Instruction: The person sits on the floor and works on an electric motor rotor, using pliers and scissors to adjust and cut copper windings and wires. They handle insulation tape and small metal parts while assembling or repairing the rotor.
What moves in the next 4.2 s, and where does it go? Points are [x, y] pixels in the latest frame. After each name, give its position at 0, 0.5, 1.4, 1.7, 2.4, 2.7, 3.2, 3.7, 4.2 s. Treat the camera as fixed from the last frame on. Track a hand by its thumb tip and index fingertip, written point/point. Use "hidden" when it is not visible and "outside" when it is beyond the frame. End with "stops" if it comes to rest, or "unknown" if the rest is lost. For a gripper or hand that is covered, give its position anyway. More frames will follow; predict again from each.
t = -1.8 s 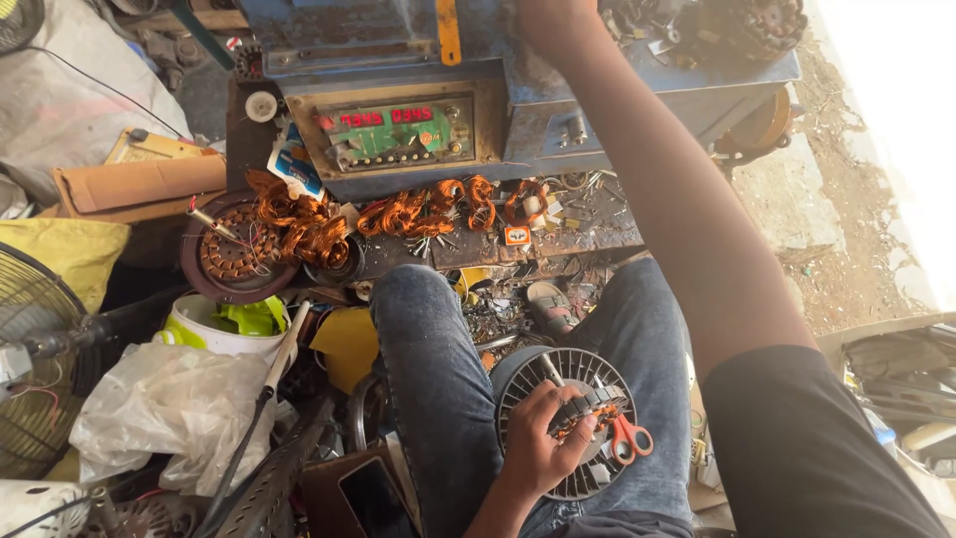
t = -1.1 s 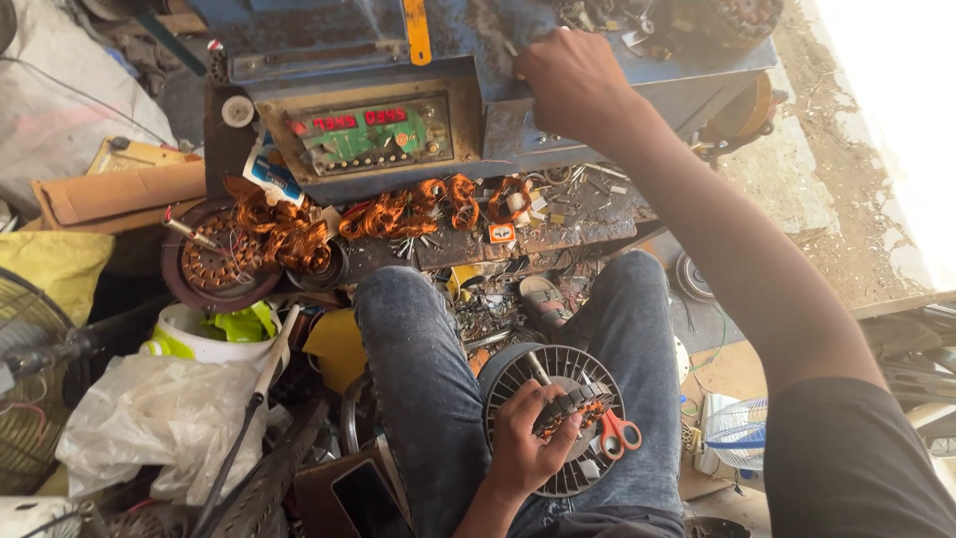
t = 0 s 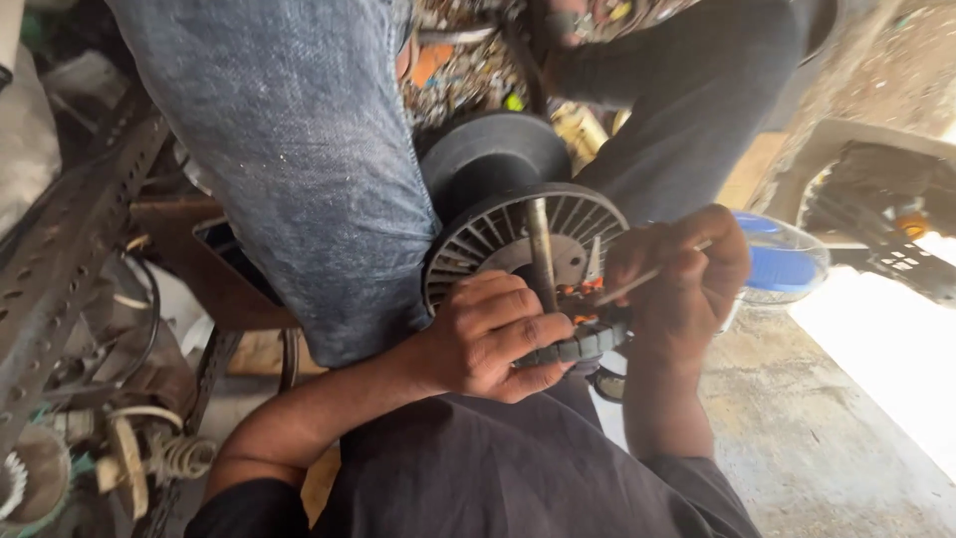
thin stick tool: [645, 278] [631, 330] [645, 313] [628, 328] [649, 318] [637, 301] [609, 282] [588, 308] hidden
left hand: [571, 364]/[567, 324] [577, 377]/[578, 341] [568, 371]/[578, 341] [567, 365]/[580, 338] [573, 378]/[570, 327] [573, 381]/[561, 321] [572, 379]/[559, 323] [570, 390]/[563, 330] [576, 375]/[573, 331]
right hand: [703, 262]/[669, 257] [690, 315]/[672, 302] [657, 318]/[663, 310] [671, 330]/[671, 311] [689, 312]/[688, 300] [666, 287]/[663, 285] [628, 258]/[629, 280] [606, 289]/[608, 288] [617, 318]/[593, 304]

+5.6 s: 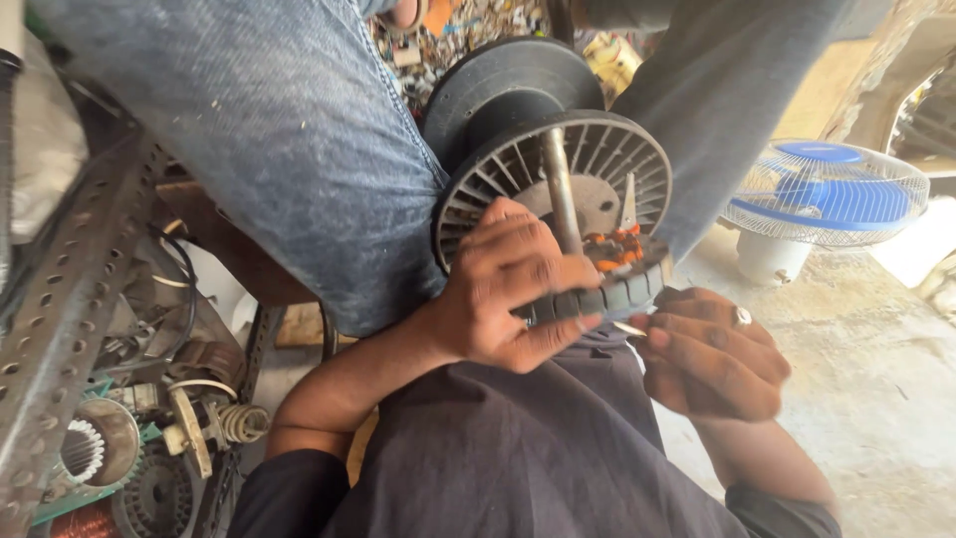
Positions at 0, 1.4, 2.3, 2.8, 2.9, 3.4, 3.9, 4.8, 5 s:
motor rotor with copper windings and shaft: [589, 284] [604, 297] [586, 348] stops
orange-handled scissors: [629, 224] [629, 224] [629, 224] [610, 229] [606, 230] [588, 235] [615, 253] [572, 361] [570, 367]
thin stick tool: [632, 330] hidden [693, 270] [683, 293] [681, 297] [672, 318] stops
left hand: [596, 322]/[591, 280] [591, 311]/[600, 261] [573, 306]/[588, 291] [568, 298]/[579, 285] [566, 295]/[577, 280] [563, 304]/[577, 288] [531, 299]/[536, 282] [563, 378]/[562, 366] [562, 384]/[563, 377]
right hand: [639, 308]/[652, 315] [684, 290]/[689, 302] [630, 211]/[641, 205] [599, 258]/[615, 255] [596, 256]/[609, 253] [584, 272]/[607, 241] [615, 298]/[632, 271] [556, 415]/[565, 364] [552, 419]/[561, 372]

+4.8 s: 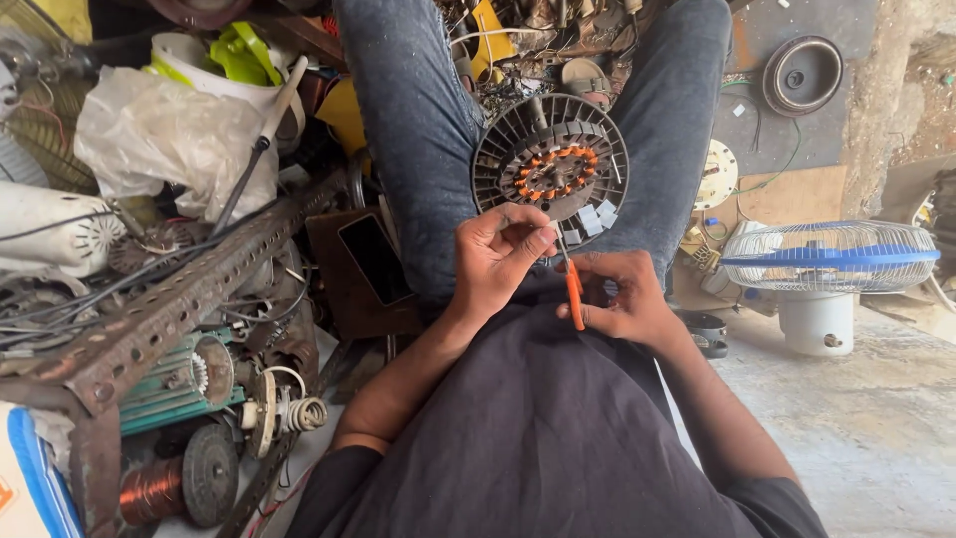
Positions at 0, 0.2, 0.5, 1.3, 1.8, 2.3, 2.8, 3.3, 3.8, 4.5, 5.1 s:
orange-handled scissors: [572, 281] [568, 279] [568, 281] [570, 286] [578, 283] [568, 281] [572, 281] [573, 287] [578, 288] [571, 247] [565, 240]
small white insulation piece: [554, 229] [552, 231] [555, 243] [557, 240] [537, 226] [549, 235] [549, 232] [551, 247] [551, 237] [550, 240] [557, 254]
left hand: [548, 231]/[547, 222] [548, 235]/[548, 228] [549, 236]/[548, 231] [552, 242]/[549, 238] [542, 232]/[547, 216] [545, 238]/[548, 231] [550, 235]/[544, 208] [554, 241]/[549, 204] [554, 243]/[552, 201] [533, 231]/[533, 227] [548, 256]/[538, 243]
right hand: [560, 315]/[562, 269] [555, 310]/[558, 268] [555, 311]/[556, 272] [556, 314]/[562, 283] [564, 308]/[570, 278] [557, 305]/[563, 270] [561, 311]/[564, 272] [562, 319]/[565, 279] [569, 316]/[571, 283] [573, 260]/[589, 255] [577, 261]/[570, 256]

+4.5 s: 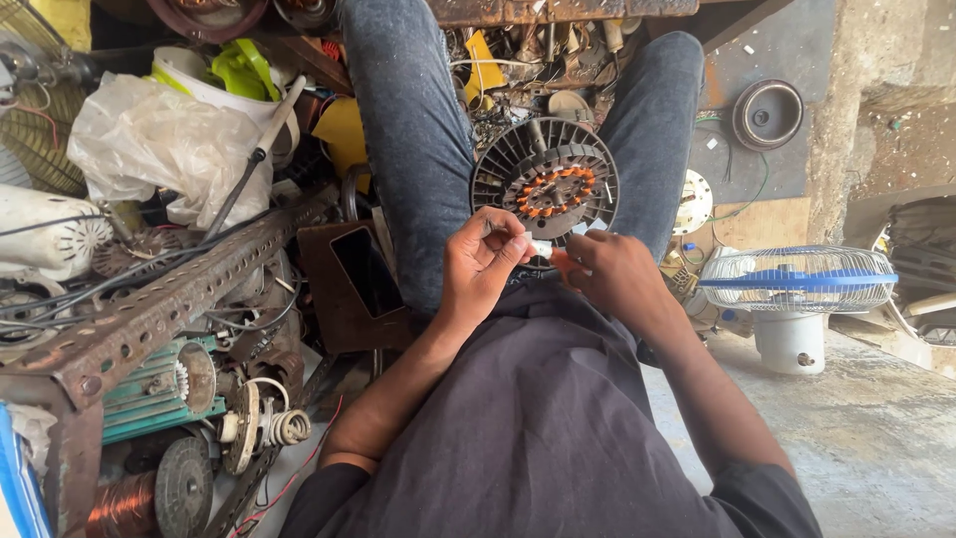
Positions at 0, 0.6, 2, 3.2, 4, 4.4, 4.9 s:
small white insulation piece: [541, 248] [547, 261] [558, 276] [564, 279] [549, 271] [532, 259] [530, 251]
left hand: [524, 239]/[524, 235] [539, 262]/[529, 250] [551, 271]/[548, 260] [568, 287]/[562, 282] [552, 275]/[550, 265] [530, 262]/[529, 257] [529, 255]/[520, 251]
right hand: [562, 270]/[577, 265] [566, 268]/[560, 265] [558, 279]/[564, 271] [568, 289]/[567, 290] [557, 271]/[557, 273] [539, 267]/[542, 262] [538, 256]/[541, 242]

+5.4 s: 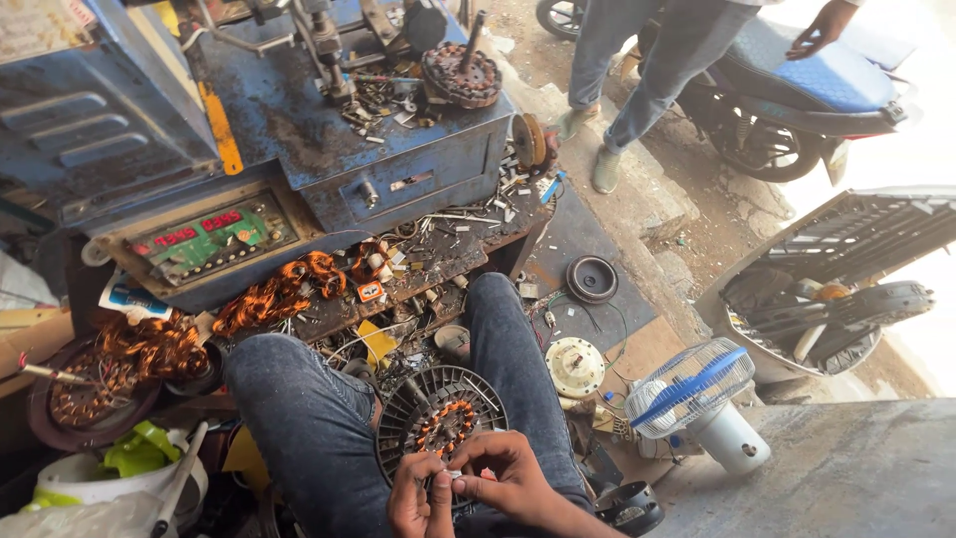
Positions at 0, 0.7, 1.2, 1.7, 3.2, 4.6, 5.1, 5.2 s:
motor rotor with copper windings and shaft: [444, 424] [444, 424] [444, 424] [444, 424] [443, 406] [416, 373] [422, 382] [421, 382]
small white insulation piece: [454, 474] [433, 459] hidden hidden hidden [492, 406] [485, 396] [478, 398]
left hand: [444, 471]/[444, 470] [426, 462]/[426, 460] [422, 486]/[425, 478] [428, 495]/[431, 498] [449, 422]/[437, 400] [457, 403]/[445, 393] [460, 409]/[452, 389] [461, 410]/[452, 388]
right hand: [459, 484]/[455, 468] [523, 417]/[554, 356] [446, 481]/[438, 469] [450, 488]/[442, 473] [858, 343]/[848, 344] [496, 402]/[498, 396] [489, 393]/[490, 389] [478, 388]/[482, 385]

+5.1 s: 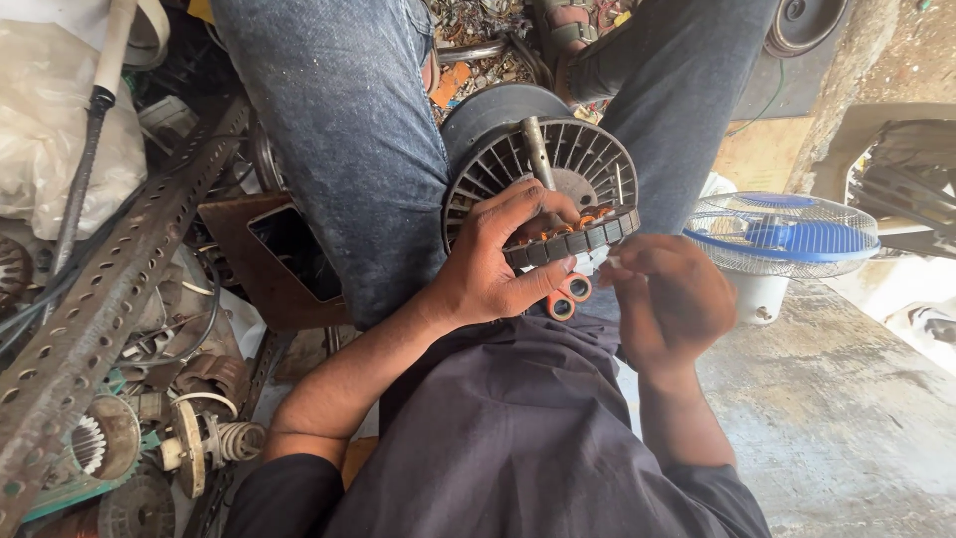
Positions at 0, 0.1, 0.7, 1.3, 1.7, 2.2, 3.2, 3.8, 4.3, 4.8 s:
motor rotor with copper windings and shaft: [572, 236] [571, 237] [563, 233] [558, 232] [558, 233] [556, 227] [558, 225] [554, 246] [544, 233] [548, 231]
small white insulation piece: [609, 262] [600, 259] [579, 258] hidden hidden hidden hidden hidden hidden hidden
left hand: [568, 260]/[571, 223] [569, 263]/[572, 223] [558, 257]/[552, 236] [561, 255]/[550, 237] [559, 251]/[551, 233] [559, 254]/[551, 234] [567, 276]/[565, 237] [569, 278]/[560, 235] [563, 260]/[538, 250] [557, 269]/[563, 226]
right hand: [615, 259]/[626, 263] [604, 242]/[622, 253] [582, 251]/[594, 263] [582, 244]/[590, 255] [582, 246]/[587, 253] [578, 257]/[583, 249] [583, 252]/[607, 251] [589, 279]/[627, 271] [571, 265]/[608, 267] [550, 262]/[583, 260]

